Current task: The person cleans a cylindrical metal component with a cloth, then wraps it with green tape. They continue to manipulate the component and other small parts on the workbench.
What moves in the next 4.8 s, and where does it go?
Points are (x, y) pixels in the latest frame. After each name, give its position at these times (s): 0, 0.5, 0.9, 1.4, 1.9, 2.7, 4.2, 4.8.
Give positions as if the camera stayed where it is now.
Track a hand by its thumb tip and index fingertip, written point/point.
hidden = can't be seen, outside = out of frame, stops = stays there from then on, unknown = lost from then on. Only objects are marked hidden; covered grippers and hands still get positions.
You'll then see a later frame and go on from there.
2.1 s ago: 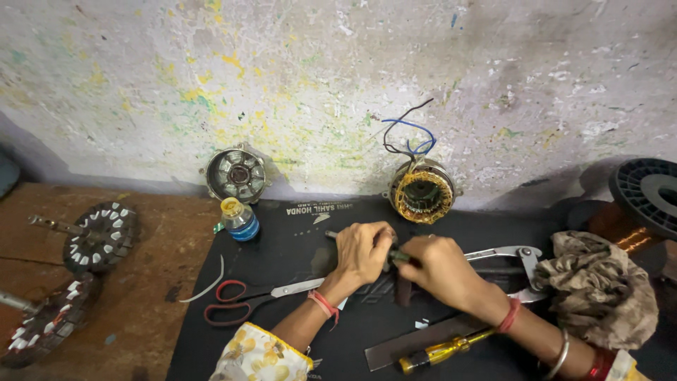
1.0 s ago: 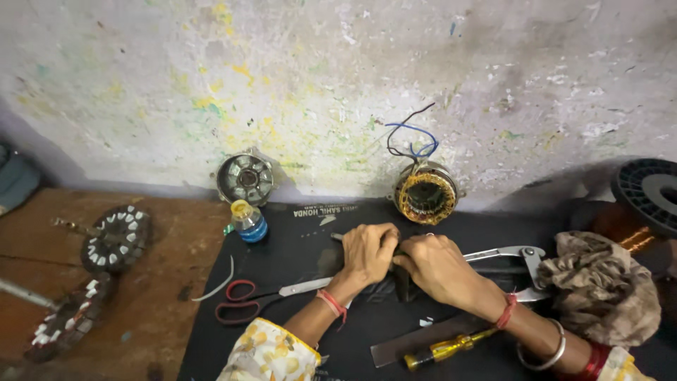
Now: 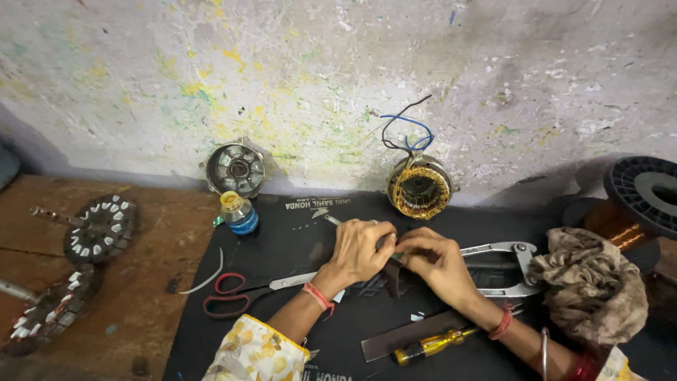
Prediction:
green and brown abrasive strip: (395, 269) (393, 263) (391, 261) (391, 258) stops
left hand: (394, 236)/(390, 238) (382, 223)/(386, 226) (387, 222)/(382, 226) (386, 226)/(383, 230) stops
right hand: (405, 261)/(398, 250) (396, 260)/(401, 246) (398, 260)/(404, 256) (396, 261)/(403, 260) stops

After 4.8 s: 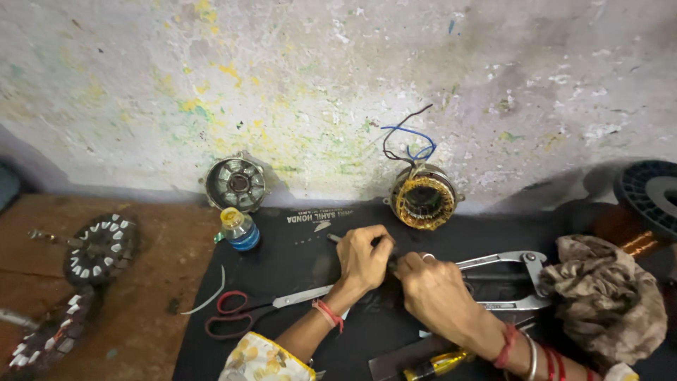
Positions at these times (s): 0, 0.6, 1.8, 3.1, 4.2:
green and brown abrasive strip: (394, 267) (392, 268) (390, 274) (384, 276) (379, 284)
right hand: (406, 283)/(404, 275) (395, 274)/(402, 272) (394, 276)/(395, 260) (391, 275)/(394, 264) (387, 275)/(391, 266)

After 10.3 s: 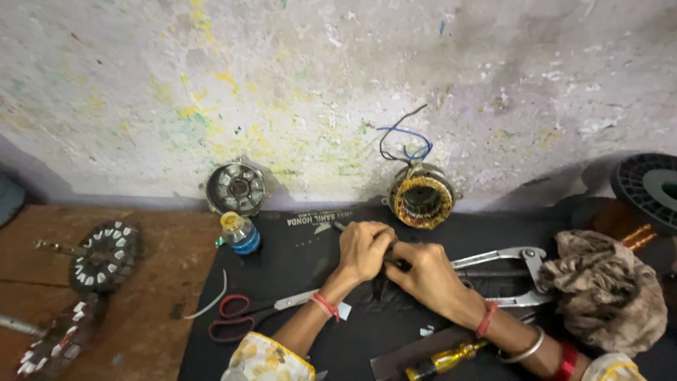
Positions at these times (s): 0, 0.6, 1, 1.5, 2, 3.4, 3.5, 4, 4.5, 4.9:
right hand: (389, 269)/(393, 259) (398, 272)/(404, 265) (398, 272)/(400, 261) (392, 272)/(392, 262) (389, 272)/(391, 261) (394, 253)/(393, 256) (395, 255)/(394, 259) (392, 269)/(395, 260) (390, 260)/(400, 265) (389, 266)/(393, 259)

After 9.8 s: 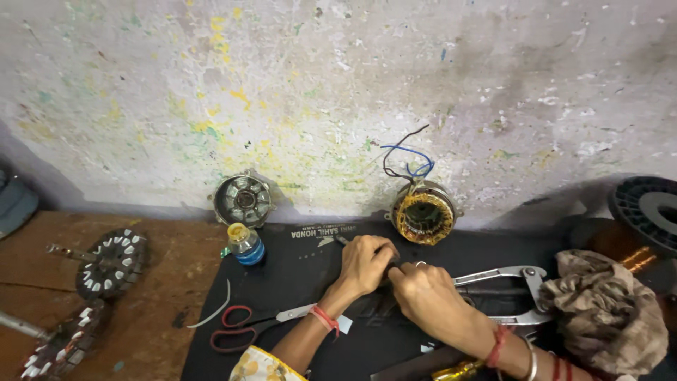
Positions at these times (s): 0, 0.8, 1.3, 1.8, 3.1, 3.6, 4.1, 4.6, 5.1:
right hand: (399, 286)/(400, 282) (389, 283)/(392, 274) (391, 285)/(396, 279) (403, 292)/(400, 284) (391, 288)/(395, 283) (390, 283)/(397, 279) (390, 273)/(394, 276) (392, 290)/(397, 283) (391, 282)/(393, 274)

